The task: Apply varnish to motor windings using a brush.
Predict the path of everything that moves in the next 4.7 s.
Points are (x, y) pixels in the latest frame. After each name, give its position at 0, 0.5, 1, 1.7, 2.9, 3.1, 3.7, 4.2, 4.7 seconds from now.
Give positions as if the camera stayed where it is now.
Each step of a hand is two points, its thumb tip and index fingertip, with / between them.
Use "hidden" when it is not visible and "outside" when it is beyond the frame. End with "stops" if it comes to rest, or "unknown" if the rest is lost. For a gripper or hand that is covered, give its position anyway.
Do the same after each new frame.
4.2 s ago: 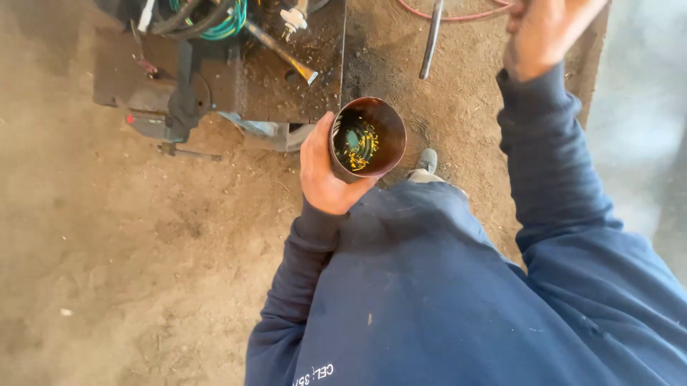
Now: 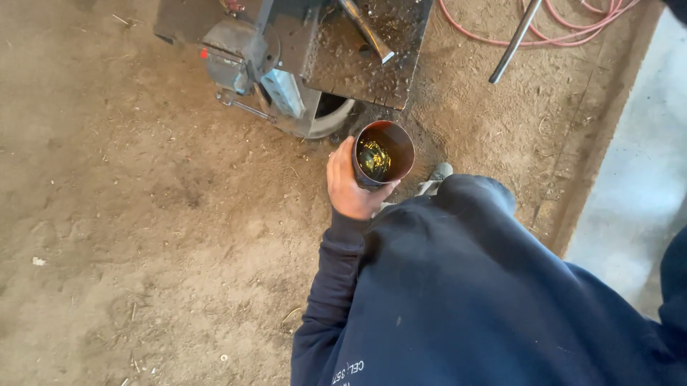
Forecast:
open metal varnish can: (382, 154) (396, 152) (453, 135) (472, 104) (362, 85) (359, 80) (351, 87) (344, 92) (349, 80)
blue-handled paintbrush: hidden hidden (587, 26) (510, 122) (504, 19) (499, 8) (489, 15) (460, 22) (447, 9)
left hand: (393, 181)/(349, 141) (401, 177)/(365, 131) (451, 165)/(430, 108) (467, 139)/(466, 76) (355, 117)/(346, 40) (354, 116)/(341, 39) (346, 119)/(334, 48) (338, 124)/(325, 53) (340, 114)/(336, 38)

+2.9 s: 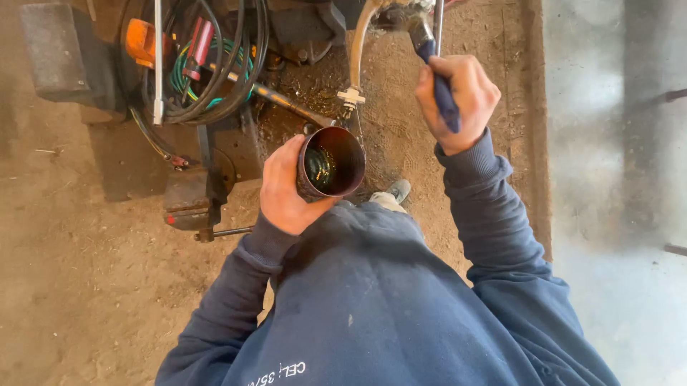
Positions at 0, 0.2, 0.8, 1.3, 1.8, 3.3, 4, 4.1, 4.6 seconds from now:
open metal varnish can: (330, 164) (326, 162) (320, 169) (315, 173) (316, 164) (300, 160) (332, 162) (346, 164) (444, 166)
blue-handled paintbrush: (429, 60) (422, 54) (416, 63) (392, 75) (375, 68) (422, 51) (430, 47) (439, 60) (497, 163)
left hand: (335, 191)/(299, 136) (334, 191)/(294, 138) (328, 196)/(290, 146) (322, 202)/(283, 151) (321, 195)/(289, 138) (310, 191)/(267, 135) (342, 191)/(302, 140) (356, 187)/(320, 138) (442, 189)/(434, 142)
right hand: (437, 59)/(442, 62) (435, 50)/(434, 56) (425, 65)/(427, 67) (390, 92)/(400, 85) (369, 86)/(380, 79) (421, 62)/(427, 54) (435, 47)/(436, 43) (445, 74)/(451, 65) (496, 187)/(501, 165)

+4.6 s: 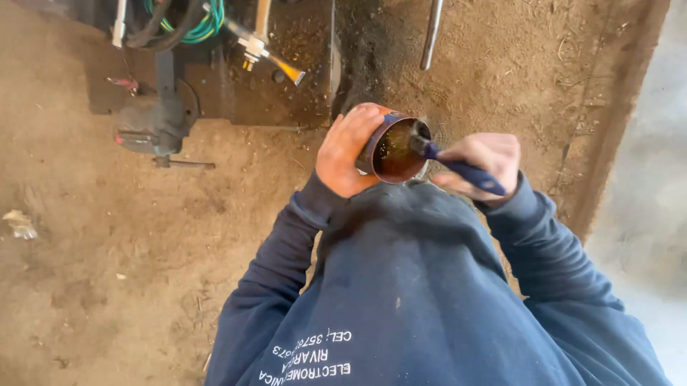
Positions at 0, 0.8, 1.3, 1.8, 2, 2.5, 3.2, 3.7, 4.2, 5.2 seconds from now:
open metal varnish can: (391, 146) (404, 147) (387, 168) (368, 165) (364, 165) (361, 166) (334, 150) (290, 143) (265, 145) (226, 148)
blue-handled paintbrush: (442, 157) outside outside outside outside outside outside (436, 10) (440, 6) outside
left hand: (390, 171)/(377, 117) (409, 174)/(376, 125) (393, 192)/(361, 147) (376, 189)/(341, 143) (374, 189)/(336, 146) (370, 193)/(331, 148) (341, 177)/(299, 123) (293, 173)/(257, 116) (274, 170)/(238, 117) (242, 171)/(195, 118)
right hand: (432, 182)/(449, 159) outside outside outside outside outside outside (475, 0)/(457, 22) (471, 4)/(452, 25) outside

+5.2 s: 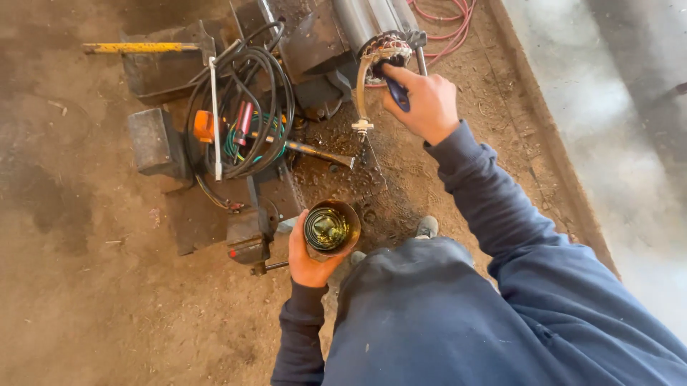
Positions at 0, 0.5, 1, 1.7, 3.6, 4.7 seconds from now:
open metal varnish can: (331, 229) (319, 233) (315, 234) (312, 232) (320, 217) (367, 208)
blue-handled paintbrush: (391, 81) (399, 91) (398, 88) (390, 80) (381, 72) (436, 111)
left hand: (348, 246)/(302, 212) (339, 252)/(293, 219) (332, 251)/(286, 218) (330, 248)/(283, 216) (329, 244)/(287, 202) (377, 232)/(340, 188)
right hand: (382, 91)/(387, 68) (389, 101)/(392, 79) (401, 111)/(398, 81) (396, 98)/(381, 93) (382, 91)/(381, 71) (471, 133)/(461, 119)

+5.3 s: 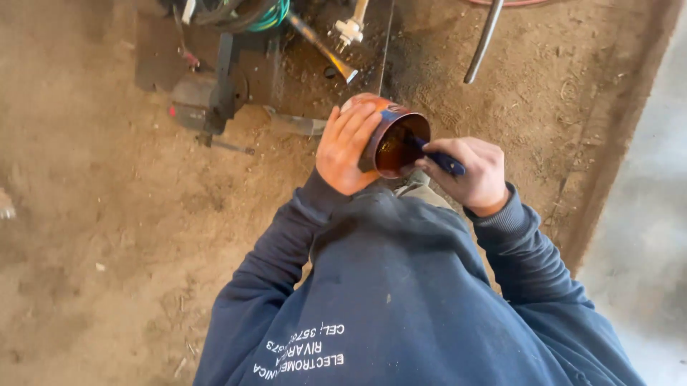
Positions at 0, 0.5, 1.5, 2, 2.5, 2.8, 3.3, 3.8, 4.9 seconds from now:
open metal varnish can: (391, 138) (416, 152) (265, 159) (261, 155) (246, 151) (248, 152) (254, 158) (273, 152) (389, 127)
blue-handled paintbrush: (427, 150) (442, 144) hidden hidden hidden outside outside outside outside
left hand: (388, 162)/(374, 112) (421, 176)/(394, 127) (263, 181)/(247, 113) (256, 181)/(247, 113) (243, 179)/(235, 109) (242, 179)/(238, 110) (247, 185)/(245, 117) (267, 178)/(263, 113) (393, 157)/(360, 97)
right hand: (421, 165)/(433, 150) (431, 148)/(449, 131) unknown

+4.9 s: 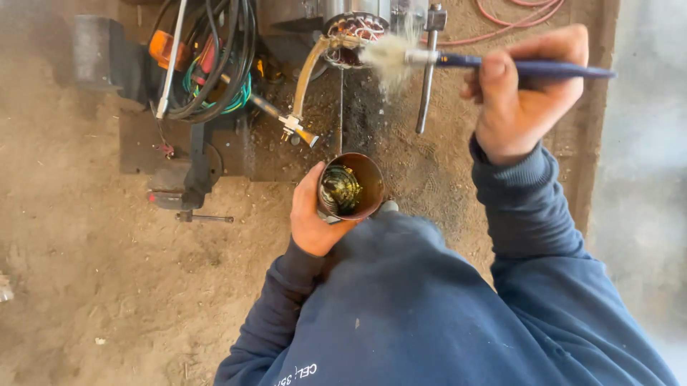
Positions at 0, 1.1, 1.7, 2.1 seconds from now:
open metal varnish can: (350, 188) (308, 197) (310, 205) (317, 203)
blue-handled paintbrush: (472, 62) (416, 109) (362, 102) (383, 102)
left hand: (359, 212)/(319, 166) (309, 224)/(284, 170) (307, 228)/(290, 173) (313, 227)/(300, 172)
right hand: (486, 57)/(506, 59) (419, 113)/(439, 120) (365, 108)/(379, 113) (388, 91)/(402, 96)

